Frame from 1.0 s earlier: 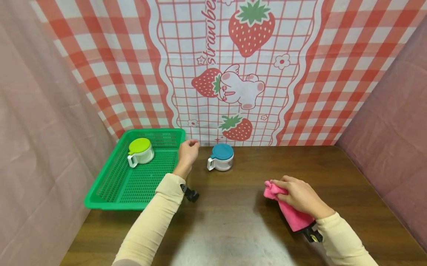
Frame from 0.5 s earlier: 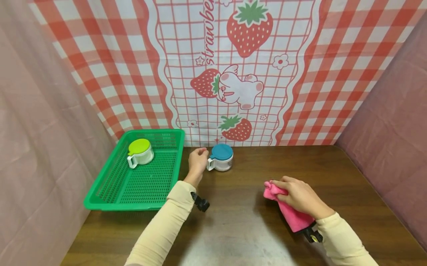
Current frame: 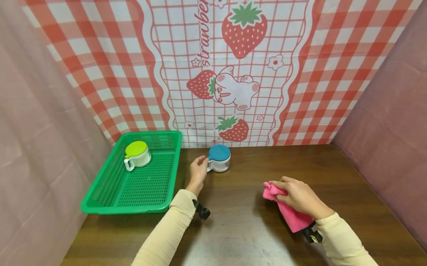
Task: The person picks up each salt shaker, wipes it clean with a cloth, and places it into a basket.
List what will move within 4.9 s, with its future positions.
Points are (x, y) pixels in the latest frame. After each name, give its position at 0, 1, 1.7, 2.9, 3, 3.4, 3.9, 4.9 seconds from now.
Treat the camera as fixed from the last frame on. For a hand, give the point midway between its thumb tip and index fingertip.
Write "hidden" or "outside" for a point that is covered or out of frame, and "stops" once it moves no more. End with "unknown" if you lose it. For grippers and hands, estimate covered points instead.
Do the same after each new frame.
white salt shaker with blue lid: (220, 158) (219, 158) (222, 160) (229, 168) (230, 169) (234, 171) (236, 173) (237, 173)
pink cloth with black trim: (290, 210) (292, 211) (291, 211) (286, 208) (286, 208) (281, 206) (273, 203) (257, 203)
left hand: (210, 157) (214, 159) (218, 159) (223, 167) (224, 168) (228, 172) (232, 176) (233, 179)
right hand: (276, 189) (278, 190) (277, 190) (275, 187) (274, 187) (271, 184) (267, 181) (254, 181)

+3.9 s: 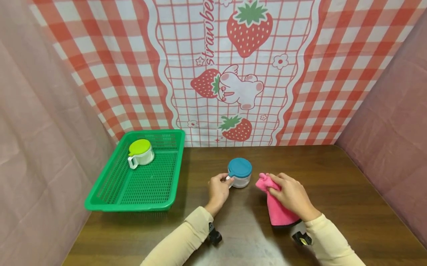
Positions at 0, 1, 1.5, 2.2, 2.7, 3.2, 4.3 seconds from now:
pink cloth with black trim: (277, 203) (260, 203) (252, 207) (251, 211) (249, 208) stops
right hand: (270, 181) (257, 180) (252, 187) (250, 191) (251, 187) (248, 190) (250, 186)

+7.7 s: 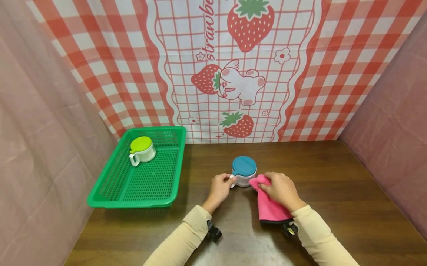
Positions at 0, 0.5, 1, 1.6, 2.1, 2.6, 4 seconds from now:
pink cloth with black trim: (269, 203) (262, 201) (256, 202) (267, 199) (268, 199) (261, 203) (263, 199)

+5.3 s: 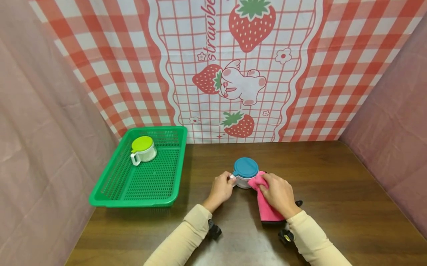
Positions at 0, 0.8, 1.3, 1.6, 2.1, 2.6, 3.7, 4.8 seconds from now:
right hand: (264, 180) (259, 188) (270, 180) (275, 174) (269, 176) (257, 185) (267, 181) (269, 180)

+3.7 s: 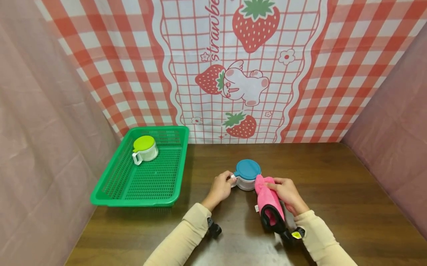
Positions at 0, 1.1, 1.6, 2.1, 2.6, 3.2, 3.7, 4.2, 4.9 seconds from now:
white salt shaker with blue lid: (248, 174) (247, 178) (248, 183) stops
pink cloth with black trim: (268, 201) (273, 202) (278, 203) (278, 203) (279, 205) (278, 201) (278, 198) (279, 195) (283, 182)
right hand: (269, 182) (270, 181) (273, 182) (274, 181) (275, 184) (274, 182) (272, 178) (271, 175) (279, 162)

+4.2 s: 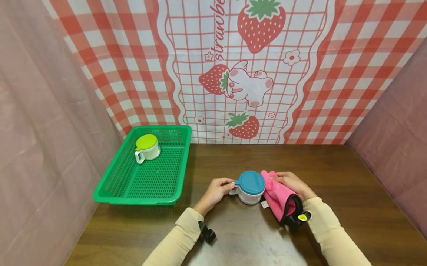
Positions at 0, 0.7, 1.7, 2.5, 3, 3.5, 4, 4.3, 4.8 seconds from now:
pink cloth with black trim: (281, 197) (285, 184) (281, 195) (280, 196) (282, 195) (279, 193) (283, 198) (284, 193) (283, 193)
right hand: (273, 176) (282, 164) (273, 174) (273, 174) (270, 175) (266, 175) (268, 180) (271, 174) (269, 174)

